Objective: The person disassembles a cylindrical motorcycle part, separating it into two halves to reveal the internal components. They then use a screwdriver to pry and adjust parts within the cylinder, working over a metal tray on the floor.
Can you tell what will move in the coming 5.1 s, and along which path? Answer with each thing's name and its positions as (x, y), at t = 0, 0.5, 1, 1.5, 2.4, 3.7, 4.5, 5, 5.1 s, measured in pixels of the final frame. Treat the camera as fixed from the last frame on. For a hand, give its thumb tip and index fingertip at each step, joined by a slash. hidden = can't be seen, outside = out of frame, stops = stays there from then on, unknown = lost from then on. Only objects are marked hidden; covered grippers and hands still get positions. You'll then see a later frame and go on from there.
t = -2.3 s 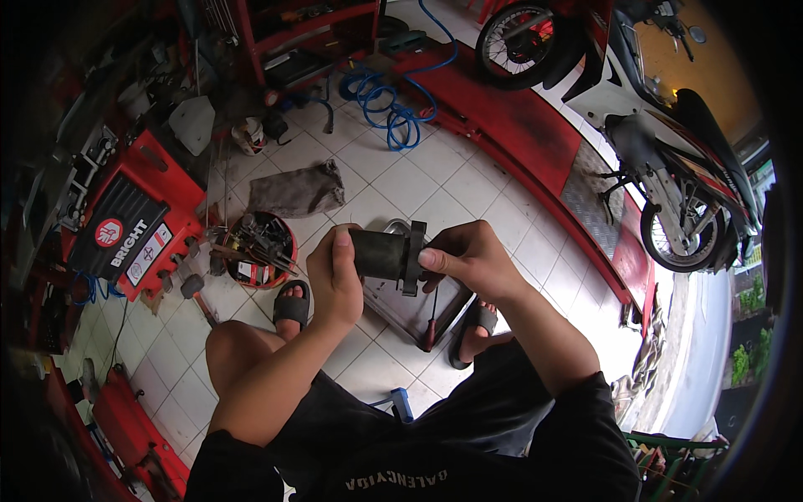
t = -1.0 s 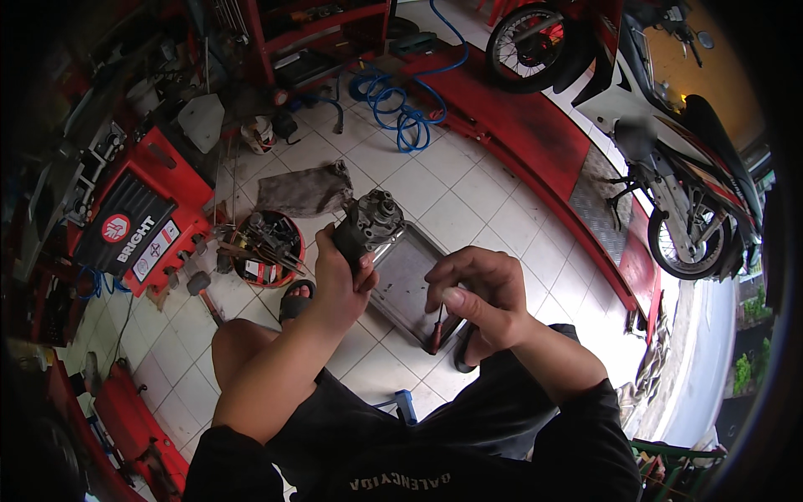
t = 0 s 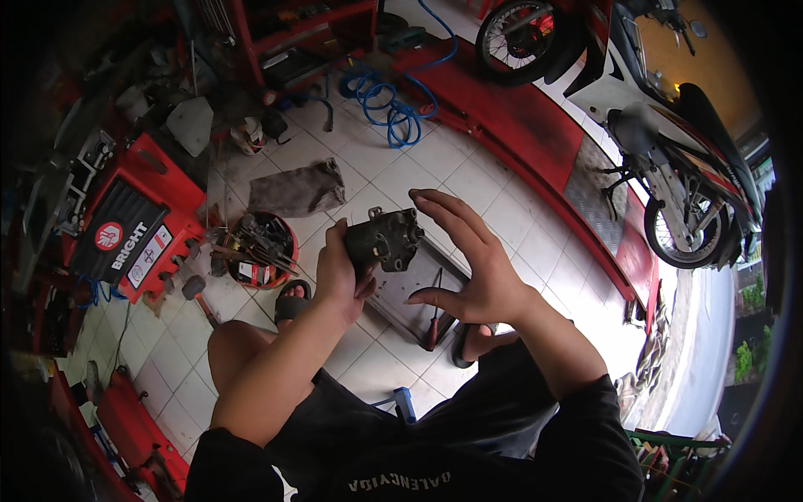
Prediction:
dark cylindrical starter motor body: (364, 243) (379, 259) (374, 267) (369, 265) (375, 258) (390, 263) (389, 250) (384, 258) (386, 257)
grey metal starter motor end cap: (399, 238) (420, 264) (415, 267) (404, 276) (405, 267) (432, 263) (430, 247) (417, 251) (421, 251)
left hand: (338, 219)/(366, 247) (344, 232)/(361, 245) (337, 244)/(359, 252) (331, 237)/(355, 251) (351, 227)/(363, 256) (360, 240)/(372, 239) (368, 220)/(387, 251) (405, 272)/(401, 247) (411, 271)/(406, 249)
right hand: (418, 282)/(420, 212) (416, 298)/(425, 240) (413, 311)/(420, 252) (404, 309)/(414, 253) (434, 286)/(415, 249) (430, 293)/(427, 254) (436, 274)/(441, 232) (424, 271)/(432, 245) (429, 274)/(437, 241)

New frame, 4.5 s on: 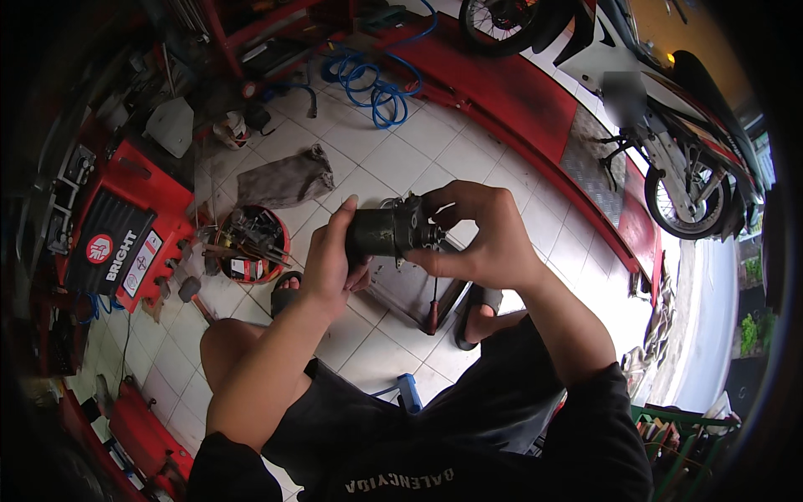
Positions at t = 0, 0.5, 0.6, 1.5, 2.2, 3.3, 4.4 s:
dark cylindrical starter motor body: (371, 233) (368, 243) (369, 241) (361, 254) (359, 256) (364, 245) (372, 243)
grey metal starter motor end cap: (413, 227) (401, 232) (406, 232) (409, 243) (404, 244) (411, 229) (403, 225)
left hand: (345, 203)/(369, 235) (393, 255)/(386, 229) (399, 255)/(391, 231) (385, 264)/(378, 242) (378, 264)/(371, 240) (373, 256)/(362, 226) (364, 263)/(347, 242)
right hand: (422, 257)/(425, 210) (410, 254)/(419, 225) (415, 257)/(424, 220) (427, 265)/(419, 219) (422, 267)/(413, 223) (426, 252)/(409, 197) (419, 248)/(396, 196)

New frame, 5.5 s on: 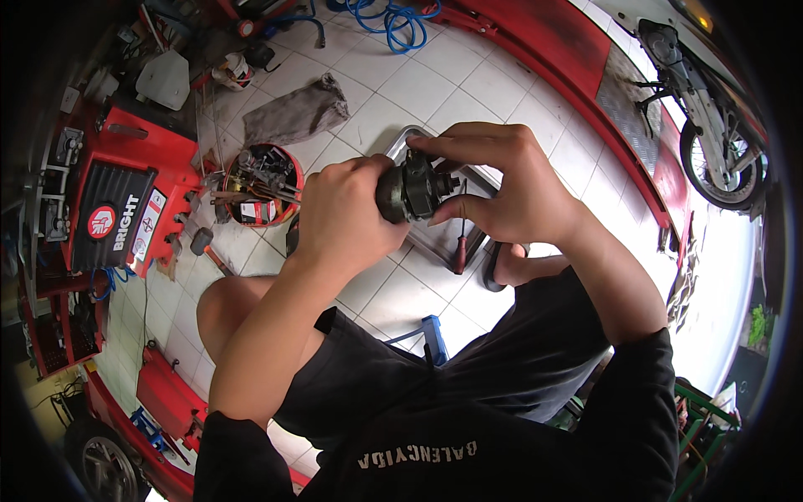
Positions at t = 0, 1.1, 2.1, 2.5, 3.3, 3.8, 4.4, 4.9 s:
dark cylindrical starter motor body: (390, 196) (390, 184) (390, 217) (383, 206) (387, 198) (388, 209) (375, 213) (367, 212)
grey metal starter motor end cap: (422, 186) (432, 183) (420, 216) (418, 201) (433, 180) (429, 198) (412, 206) (416, 201)
left hand: (398, 207)/(392, 174) (398, 190)/(399, 153) (375, 233)/(380, 190) (396, 221)/(386, 182) (422, 219)/(407, 198) (427, 237)/(414, 213) (409, 242)/(390, 213) (402, 236)/(390, 202)
right hand: (447, 214)/(418, 145) (456, 236)/(454, 150) (432, 268)/(421, 182) (438, 255)/(426, 159) (470, 151)/(499, 214) (456, 224)/(437, 166) (438, 247)/(414, 176) (444, 231)/(427, 161)

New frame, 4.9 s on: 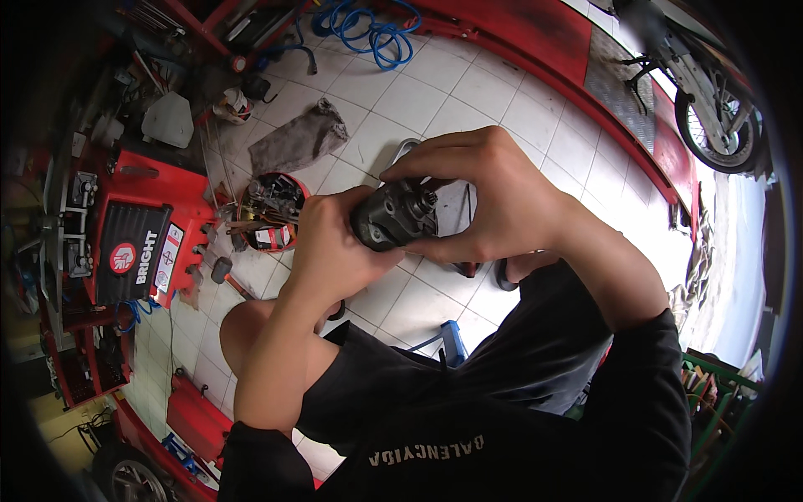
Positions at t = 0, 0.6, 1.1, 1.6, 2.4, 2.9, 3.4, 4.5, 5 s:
dark cylindrical starter motor body: (365, 226) (367, 239) (370, 249) (378, 252) (392, 246) (378, 236) (370, 205) (379, 228) (377, 227)
grey metal starter motor end cap: (401, 211) (458, 224) (437, 251) (445, 253) (474, 272) (478, 236) (470, 134) (463, 164) (460, 167)
left hand: (399, 244)/(385, 215) (394, 250)/(371, 195) (411, 256)/(396, 204) (417, 273)/(400, 228) (416, 263)/(411, 204) (408, 248)/(389, 202) (408, 230)/(399, 207) (408, 259)/(403, 230) (409, 259)/(404, 228)
right hand: (431, 235)/(406, 174) (425, 272)/(416, 215) (426, 258)/(414, 222) (428, 266)/(417, 237) (438, 269)/(439, 245) (437, 259)/(429, 216) (515, 90)/(432, 104) (487, 107)/(413, 142) (465, 138)/(406, 135)

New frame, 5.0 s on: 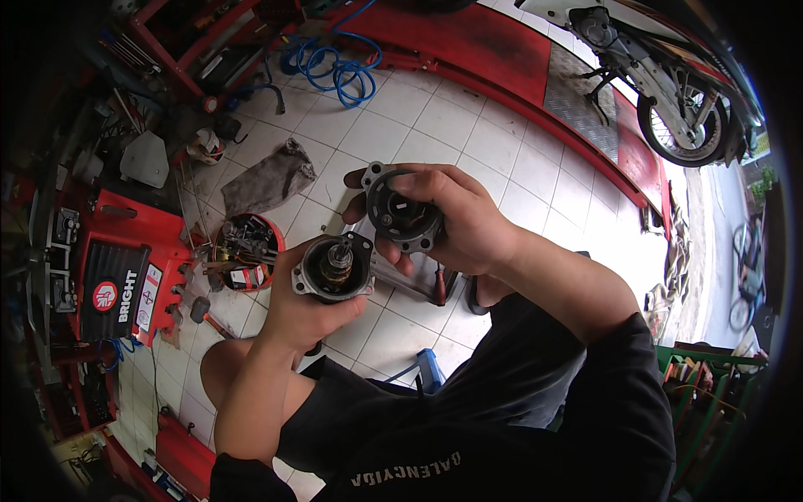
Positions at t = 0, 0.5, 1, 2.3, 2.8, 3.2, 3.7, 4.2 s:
dark cylindrical starter motor body: (334, 269) (333, 268) (333, 271) (333, 268) (333, 268) (334, 268) (351, 262) (346, 269)
grey metal starter motor end cap: (401, 208) (406, 207) (398, 224) (402, 229) (409, 228) (412, 239) (387, 206) (375, 251)
right hand: (401, 182)/(352, 182) (407, 183)/(356, 180) (425, 216)/(344, 193) (408, 209)/(346, 181) (418, 205)/(350, 177) (427, 220)/(348, 190) (405, 250)/(370, 145) (401, 286)/(344, 210)

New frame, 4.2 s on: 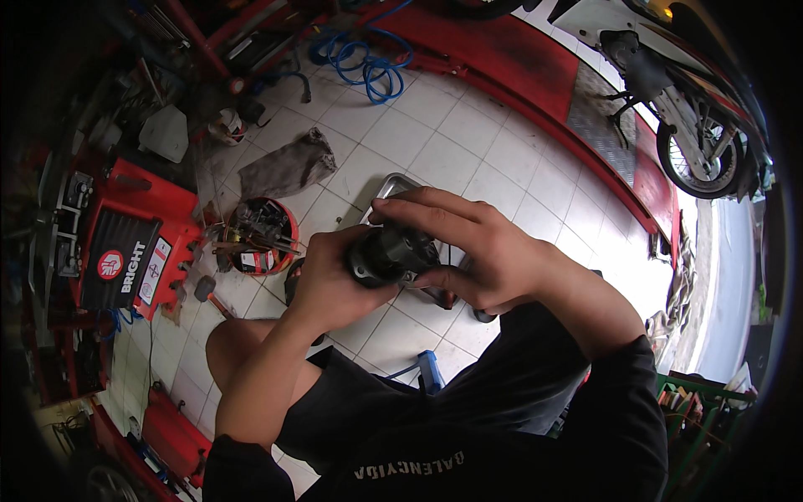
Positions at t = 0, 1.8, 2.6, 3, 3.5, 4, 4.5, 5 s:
dark cylindrical starter motor body: (369, 261) (369, 254) (373, 250) (379, 240) (377, 244) (367, 257) (361, 263) (354, 266)
grey metal starter motor end cap: (406, 246) (405, 235) (411, 232) (408, 216) (402, 231) (392, 251) (384, 262) (374, 264)
left hand: (398, 282)/(388, 249) (379, 277)/(367, 251) (382, 269)/(364, 245) (371, 263)/(350, 243) (376, 264)/(358, 242) (390, 277)/(376, 247) (387, 280)/(373, 251) (387, 282)/(371, 258)
right hand: (426, 283)/(383, 203) (415, 276)/(383, 203) (422, 272)/(392, 197) (426, 214)/(393, 172) (408, 268)/(380, 198) (425, 279)/(390, 223) (414, 292)/(384, 253) (401, 293)/(372, 245)

